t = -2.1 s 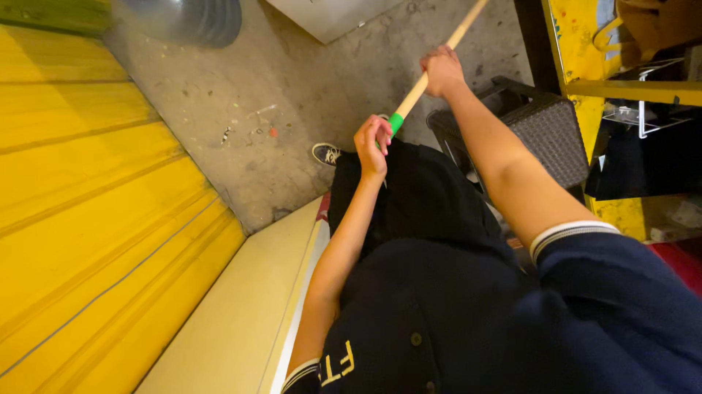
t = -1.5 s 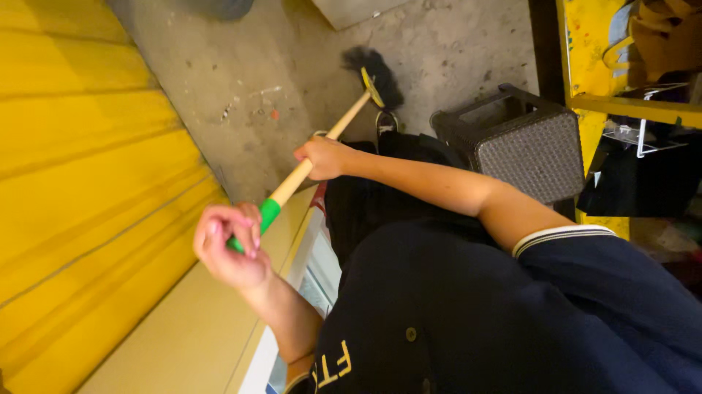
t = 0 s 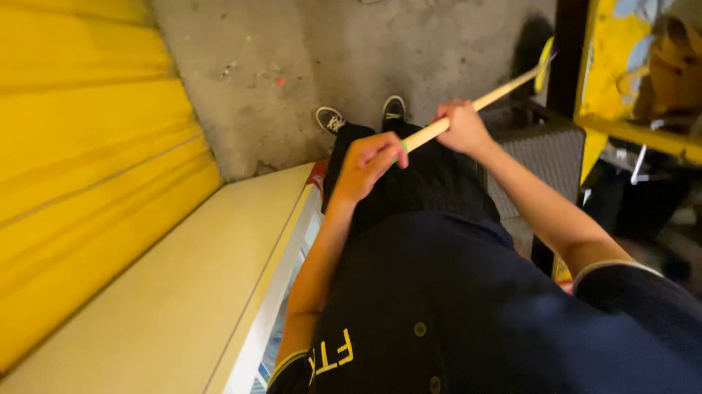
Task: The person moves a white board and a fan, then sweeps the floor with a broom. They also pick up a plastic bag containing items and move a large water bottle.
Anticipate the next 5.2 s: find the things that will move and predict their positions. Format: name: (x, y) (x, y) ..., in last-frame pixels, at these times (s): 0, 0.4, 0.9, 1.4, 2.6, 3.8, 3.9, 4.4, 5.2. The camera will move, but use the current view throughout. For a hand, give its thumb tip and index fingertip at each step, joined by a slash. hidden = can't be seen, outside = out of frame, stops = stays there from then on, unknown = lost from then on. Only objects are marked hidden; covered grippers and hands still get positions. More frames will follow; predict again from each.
broom with wooden handle and black bristles: (478, 105) (407, 92) (370, 129) (234, 129) (213, 72) (116, 81) (86, 61) outside (225, 149)
left hand: (399, 153)/(401, 166) (384, 125)/(387, 142) (320, 261)/(342, 232) (268, 221)/(263, 199) (190, 196)/(221, 184) (36, 134)/(85, 121) (3, 125)/(63, 109) (63, 10)/(89, 10) (263, 317)/(259, 259)
right hand: (433, 128)/(440, 126) (367, 119)/(377, 114) (353, 167)/(364, 157) (251, 148)/(266, 145) (283, 112)/(281, 94) (200, 100)/(193, 93) (189, 96)/(181, 86) (181, 8)/(170, 1) (319, 139)/(314, 142)

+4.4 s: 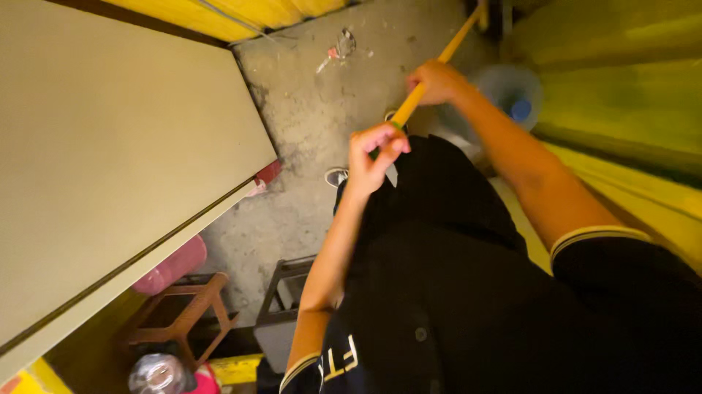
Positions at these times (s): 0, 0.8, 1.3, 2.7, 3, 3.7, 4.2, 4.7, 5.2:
broom with wooden handle and black bristles: (441, 63) (294, 246) (301, 154) (276, 218) (301, 168) (320, 194) (308, 318) (294, 281) (363, 292)
left hand: (396, 138)/(397, 143) outside (314, 232)/(315, 235) (291, 324)/(286, 297) (308, 260)/(307, 253) (364, 249)/(356, 243) (368, 385)/(347, 365) (340, 258)/(335, 264) (407, 375)/(393, 363)
right hand: (410, 99)/(415, 89) (310, 267)/(307, 261) (320, 171)/(321, 164) (298, 228)/(299, 221) (320, 191)/(319, 184) (334, 196)/(341, 186) (334, 300)/(336, 285) (325, 271)/(319, 264) (375, 264)/(376, 251)

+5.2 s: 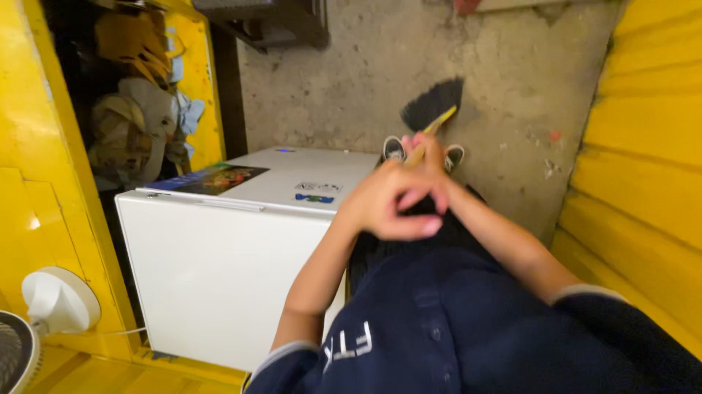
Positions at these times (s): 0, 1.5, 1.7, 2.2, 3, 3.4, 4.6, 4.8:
broom with wooden handle and black bristles: (421, 144) (462, 116) (525, 135) (570, 125) (640, 75) outside (673, 101) (631, 177)
left hand: (430, 234)/(434, 214) (479, 202)/(483, 202) (490, 201)/(495, 197) (578, 195)/(584, 185) (647, 137)/(663, 127) outside outside outside
right hand: (394, 139)/(408, 142) (417, 135)/(429, 137) (465, 147)/(475, 148) (513, 116)/(524, 128) (573, 59)/(569, 82) outside/(595, 2) (563, 77)/(559, 91) (566, 141)/(558, 154)

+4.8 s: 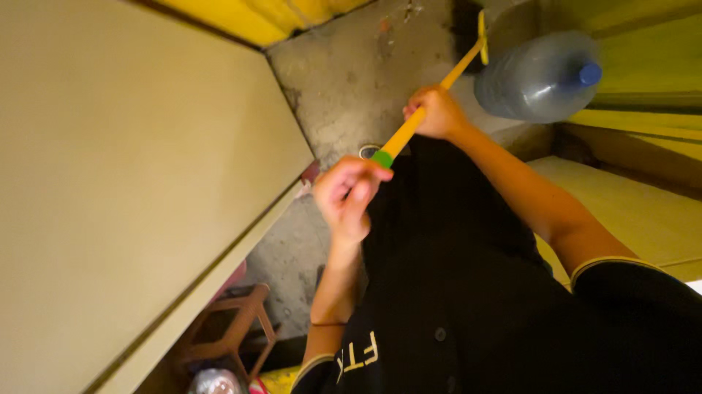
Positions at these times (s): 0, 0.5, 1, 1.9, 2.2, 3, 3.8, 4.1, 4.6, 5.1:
broom with wooden handle and black bristles: (433, 98) (428, 67) (514, 38) (434, 40) (430, 71) (416, 83) (433, 70) (409, 123) (427, 70) (474, 58)
left hand: (362, 184)/(378, 174) (359, 109)/(374, 115) (425, 81)/(436, 89) (373, 182)/(377, 176) (373, 212)/(375, 198) (443, 194)/(436, 176) (494, 274)/(495, 210) (503, 227)/(498, 193) (473, 253)/(482, 192) (556, 140)/(558, 108)
right hand: (405, 115)/(418, 114) (395, 100)/(395, 93) (458, 77)/(464, 71) (396, 94)/(403, 86) (403, 116)/(397, 111) (385, 134)/(389, 126) (380, 132)/(383, 125) (382, 166)/(385, 158) (373, 111)/(386, 107) (424, 72)/(431, 77)

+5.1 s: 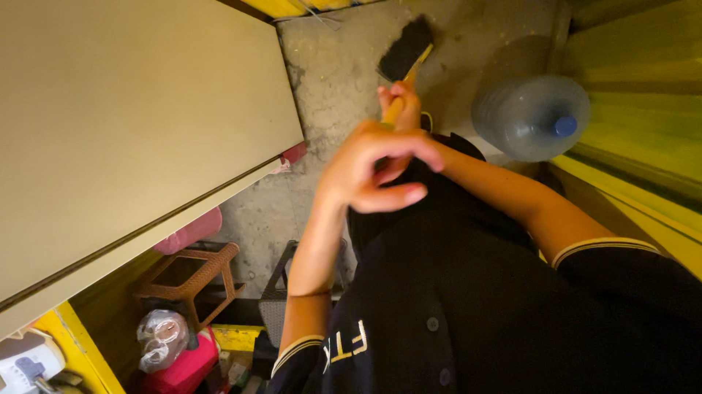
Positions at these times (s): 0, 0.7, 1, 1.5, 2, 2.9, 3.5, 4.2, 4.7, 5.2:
broom with wooden handle and black bristles: (399, 98) (390, 103) (354, 113) (385, 100) (417, 121) outside outside stops
left hand: (406, 196)/(424, 168) (361, 177)/(367, 177) (336, 275)/(352, 228) (384, 214)/(397, 188) (422, 262)/(434, 229) (425, 42)/outside (279, 172)/(231, 173) (227, 332)/(205, 351) (182, 342)/(181, 344) (156, 346)/(155, 348)
right hand: (386, 93)/(393, 99) (371, 133)/(381, 126) (330, 133)/(344, 131) (360, 108)/(376, 112) (393, 131)/(412, 130) outside (351, 62)/(371, 11) (231, 292)/(197, 285) (190, 289)/(180, 280) (155, 311)/(160, 306)

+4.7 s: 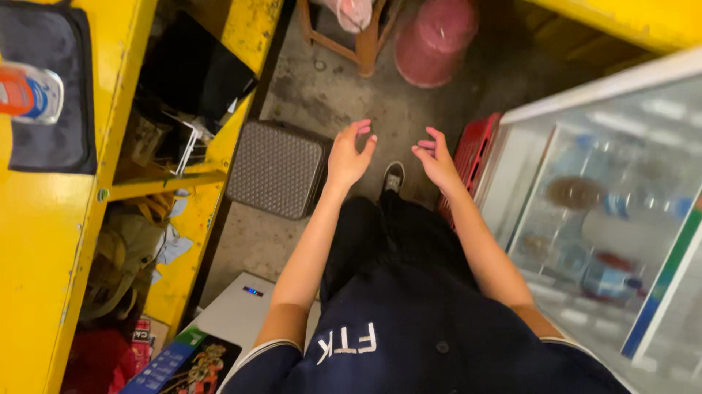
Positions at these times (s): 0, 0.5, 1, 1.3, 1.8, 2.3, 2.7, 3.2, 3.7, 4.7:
clear plastic bag of used cups: (349, 12) outside (354, 12) (352, 6) (332, 7) (288, 132) (289, 169) (291, 184) (280, 179) (230, 229)
left hand: (372, 139)/(365, 122) outside outside outside (290, 2)/outside (270, 174)/(256, 178) (290, 209)/(293, 208) (277, 211)/(271, 209) (273, 238)/(271, 232) (215, 222)/(198, 229)
right hand: (416, 148)/(428, 128) (393, 19)/(392, 21) outside outside (374, 2)/(372, 4) (304, 81)/(315, 76) (280, 108)/(291, 107) (298, 147)/(301, 132) (298, 126)/(299, 120) (221, 207)/(206, 211)

